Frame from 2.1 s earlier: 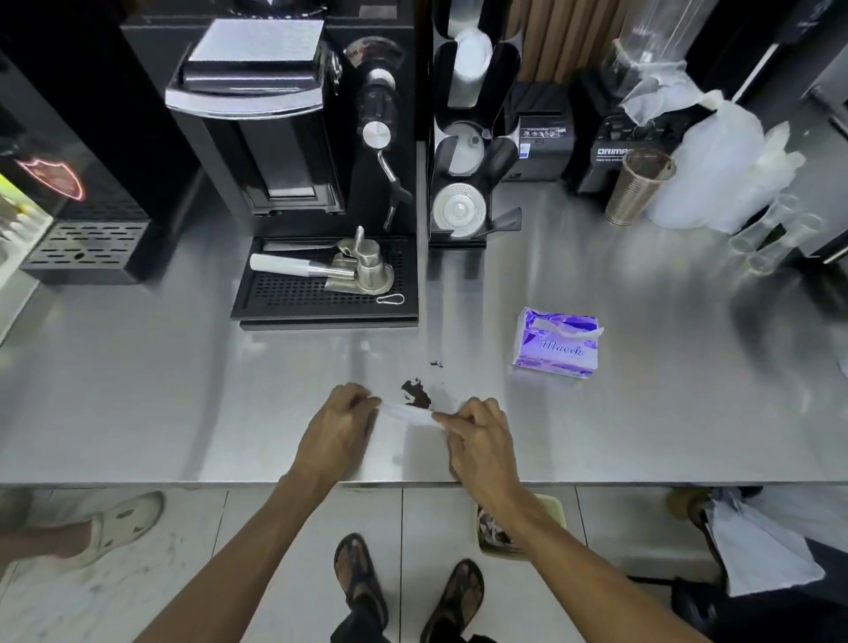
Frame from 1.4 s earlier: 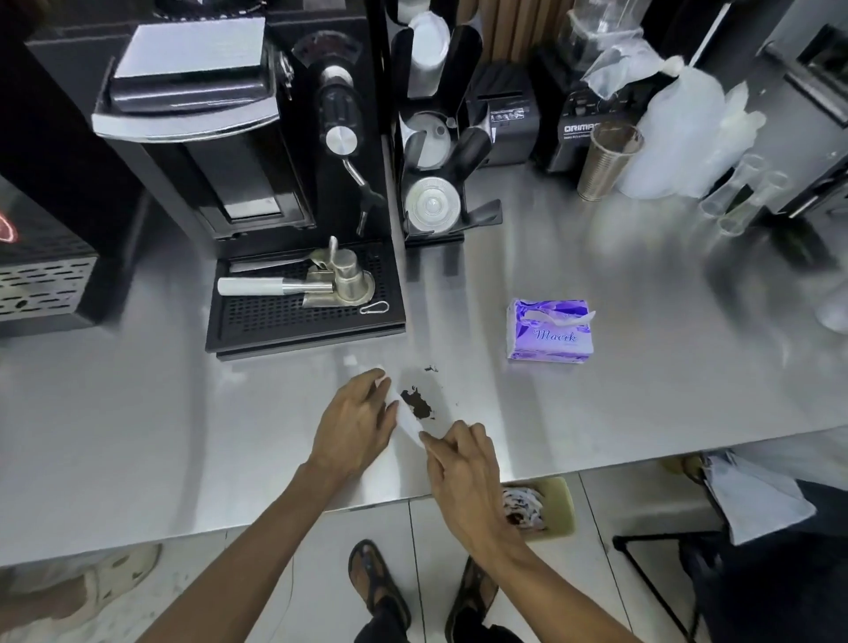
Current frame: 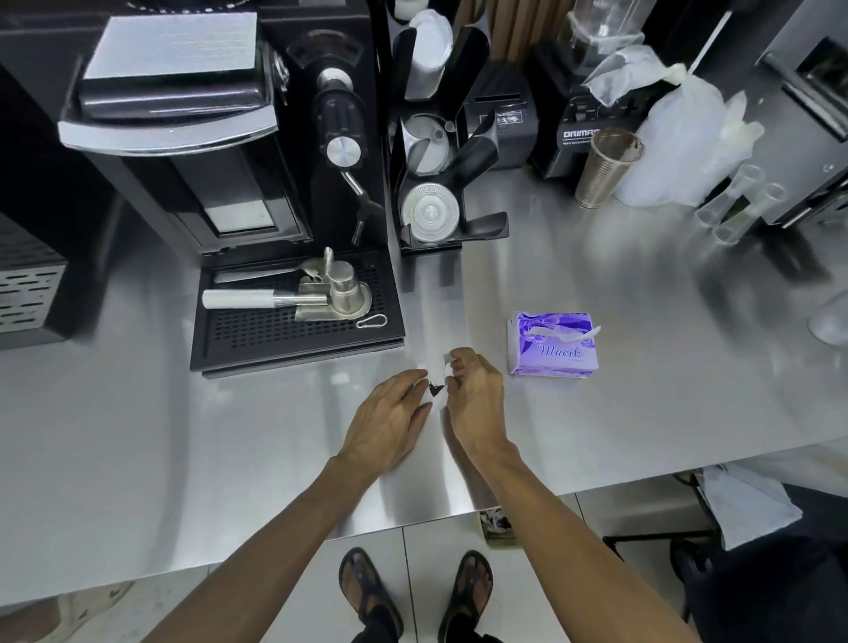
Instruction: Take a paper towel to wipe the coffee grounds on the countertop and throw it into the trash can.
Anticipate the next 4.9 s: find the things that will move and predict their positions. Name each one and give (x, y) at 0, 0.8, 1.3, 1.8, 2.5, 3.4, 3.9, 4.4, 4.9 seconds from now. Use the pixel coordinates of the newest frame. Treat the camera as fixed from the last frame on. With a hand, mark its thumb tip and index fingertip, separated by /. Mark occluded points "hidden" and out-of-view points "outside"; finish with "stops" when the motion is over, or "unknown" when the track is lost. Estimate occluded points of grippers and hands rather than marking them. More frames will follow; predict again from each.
white paper towel: (439, 391) (433, 389) (431, 388) (430, 390) (434, 392) (431, 398) (518, 469) (602, 545) (538, 525)
left hand: (424, 405)/(423, 385) (419, 397)/(424, 377) (431, 399)/(420, 376) (422, 391)/(429, 390) (426, 392)/(434, 378) (427, 401)/(422, 390) (516, 474)/(507, 460) (602, 553)/(595, 545) (533, 526)/(534, 518)
right hand: (462, 381)/(451, 359) (454, 373)/(439, 358) (412, 402)/(429, 369) (425, 407)/(429, 365) (426, 403)/(429, 384) (435, 403)/(440, 388) (523, 471)/(524, 454) (606, 552)/(604, 529) (541, 530)/(540, 517)

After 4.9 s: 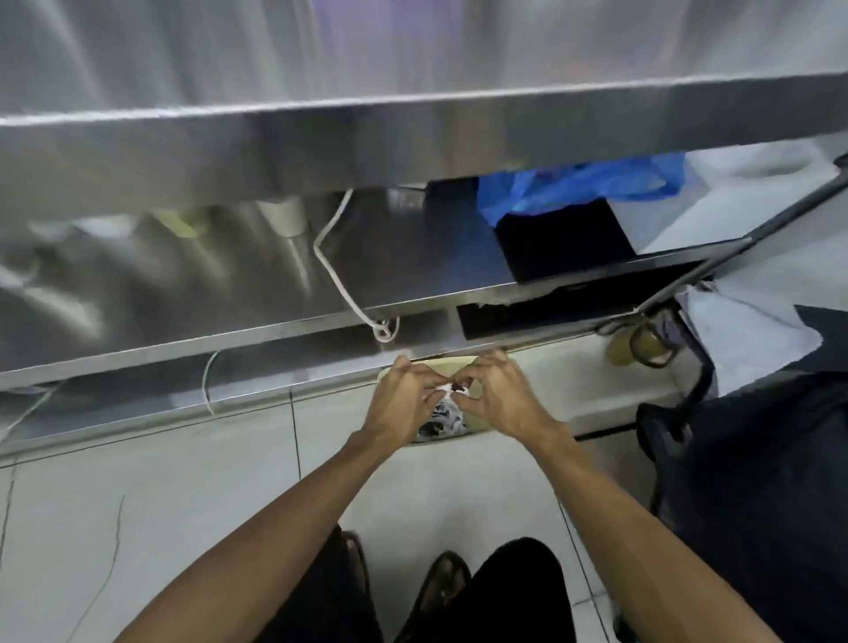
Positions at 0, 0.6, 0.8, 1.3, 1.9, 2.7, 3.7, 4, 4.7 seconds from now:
white paper towel: (448, 390) (442, 406) hidden hidden hidden hidden hidden hidden hidden
left hand: (439, 391)/(441, 381) (431, 414)/(423, 399) (434, 401)/(426, 386) (465, 168)/(454, 143) outside outside outside outside outside
right hand: (451, 396)/(452, 381) (456, 410)/(457, 391) (464, 398)/(467, 376) (526, 158)/(523, 123) outside unknown

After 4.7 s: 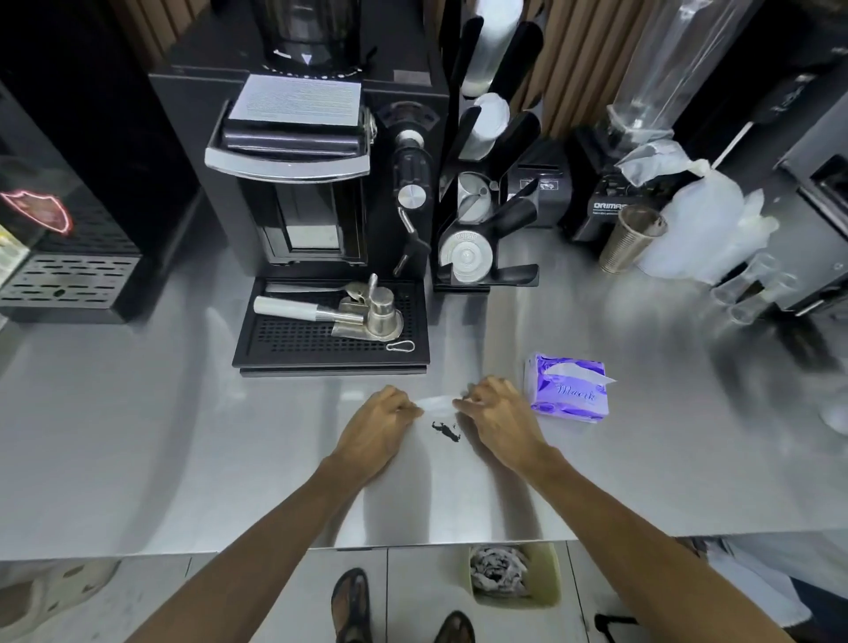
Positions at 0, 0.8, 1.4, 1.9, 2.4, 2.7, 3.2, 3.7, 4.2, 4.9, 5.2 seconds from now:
white paper towel: (437, 407) (449, 422) (449, 414) (447, 434) (446, 437) (444, 448) (446, 446) (443, 452) (446, 446) (440, 439) (441, 441)
left hand: (407, 421)/(416, 414) (410, 438)/(432, 429) (411, 434)/(429, 425) (411, 442)/(426, 435) (421, 448)/(430, 443) (421, 458)/(425, 443) (420, 458)/(426, 466) (446, 452)/(445, 428) (449, 449)/(448, 437) (446, 444)/(440, 425) (447, 445)/(440, 431)
right hand: (464, 409)/(458, 410) (474, 436)/(465, 434) (478, 426)/(466, 418) (478, 444)/(464, 437) (470, 460)/(463, 453) (469, 445)/(459, 448) (453, 451)/(453, 459) (452, 449)/(459, 467) (447, 453)/(448, 455) (447, 444)/(443, 426) (448, 442)/(444, 434)

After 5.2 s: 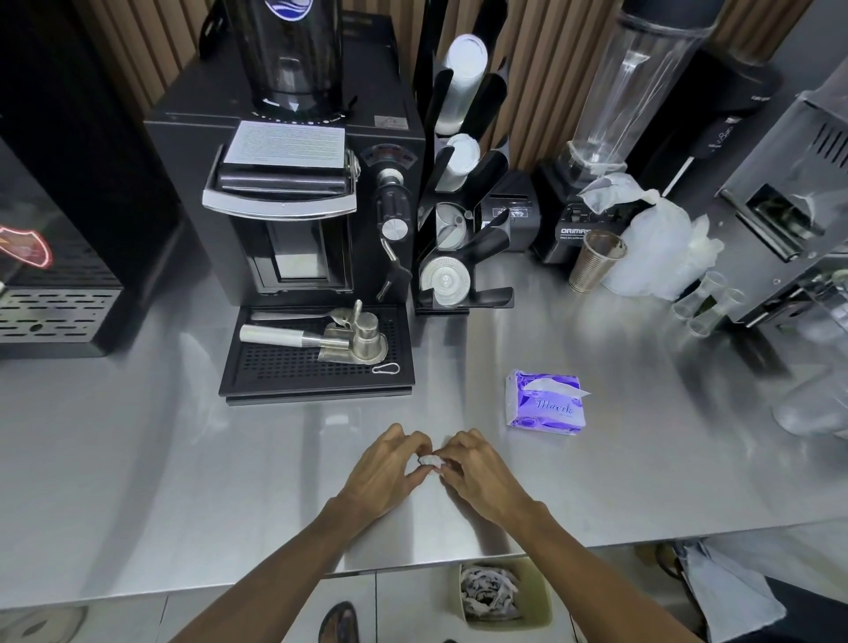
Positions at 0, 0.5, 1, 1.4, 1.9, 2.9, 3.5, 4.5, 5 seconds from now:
white paper towel: (429, 460) (429, 449) (432, 453) (429, 454) (430, 454) (450, 447) (583, 554) (507, 589) hidden
left hand: (436, 463)/(428, 449) (436, 446)/(435, 442) (434, 449)/(436, 447) (425, 454)/(431, 454) (430, 450)/(433, 450) (448, 446)/(453, 440) (581, 554)/(584, 545) (499, 599)/(501, 593) (516, 607)/(512, 590)
right hand: (436, 461)/(432, 453) (437, 453)/(436, 448) (440, 457)/(431, 449) (432, 456)/(431, 450) (432, 455)/(428, 453) (452, 451)/(456, 446) (587, 562)/(588, 545) (508, 597)/(507, 591) (532, 615)/(535, 606)

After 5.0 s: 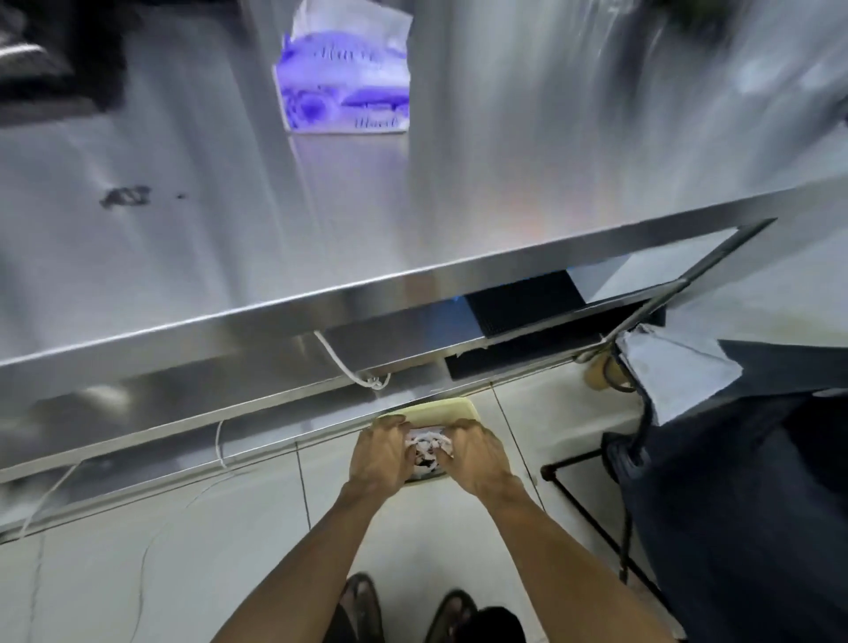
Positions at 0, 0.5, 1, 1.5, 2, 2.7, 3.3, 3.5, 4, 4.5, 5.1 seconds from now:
white paper towel: (351, 20) (351, 20) (351, 20) (323, 29) outside outside (48, 68) outside (5, 174) (179, 207) (197, 219)
dark coffee grounds: (126, 198) (126, 198) (126, 198) (126, 198) (126, 198) (126, 198) (126, 198) (126, 198) (126, 198) (179, 221) (188, 231)
left hand: (415, 441)/(413, 425) (424, 368)/(405, 349) (260, 104)/(251, 86) (315, 85)/(287, 1) (305, 84)/(270, 50) outside outside outside outside (139, 249)/(145, 212) (140, 230)/(159, 212)
right hand: (436, 445)/(444, 436) (446, 365)/(470, 361) (347, 29)/(376, 47) outside/(334, 3) outside outside (123, 63)/(104, 35) (47, 66)/(38, 67) (20, 149)/(11, 163) (215, 197)/(196, 184) (251, 228)/(233, 223)

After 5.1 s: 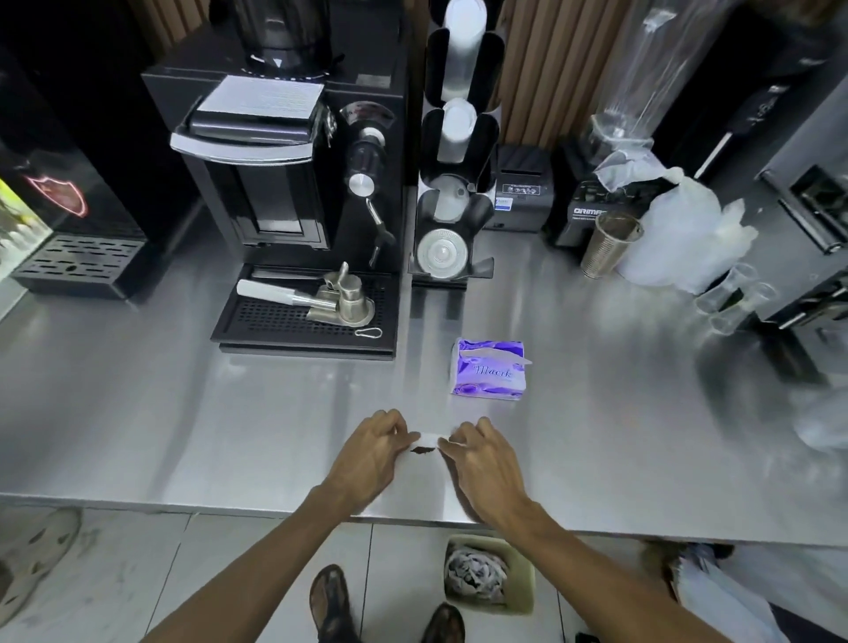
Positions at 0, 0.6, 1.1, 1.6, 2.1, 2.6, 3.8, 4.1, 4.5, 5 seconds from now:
white paper towel: (427, 440) (433, 438) (413, 452) (410, 455) (407, 459) (419, 454) (414, 441) stops
left hand: (404, 448)/(415, 441) (409, 432)/(424, 434) (392, 450)/(402, 445) (400, 451)/(401, 452) (394, 453)/(405, 466) (419, 452)/(417, 451) (415, 437)/(420, 427) (411, 445)/(416, 437) (414, 439)/(418, 429) (415, 435)/(417, 425)
right hand: (453, 456)/(445, 451) (456, 472)/(449, 461) (429, 467)/(419, 465) (409, 455)/(419, 467) (417, 455)/(416, 467) (420, 465)/(423, 454) (420, 439)/(419, 429) (420, 449)/(416, 443) (411, 443)/(418, 431) (412, 441)/(418, 430)

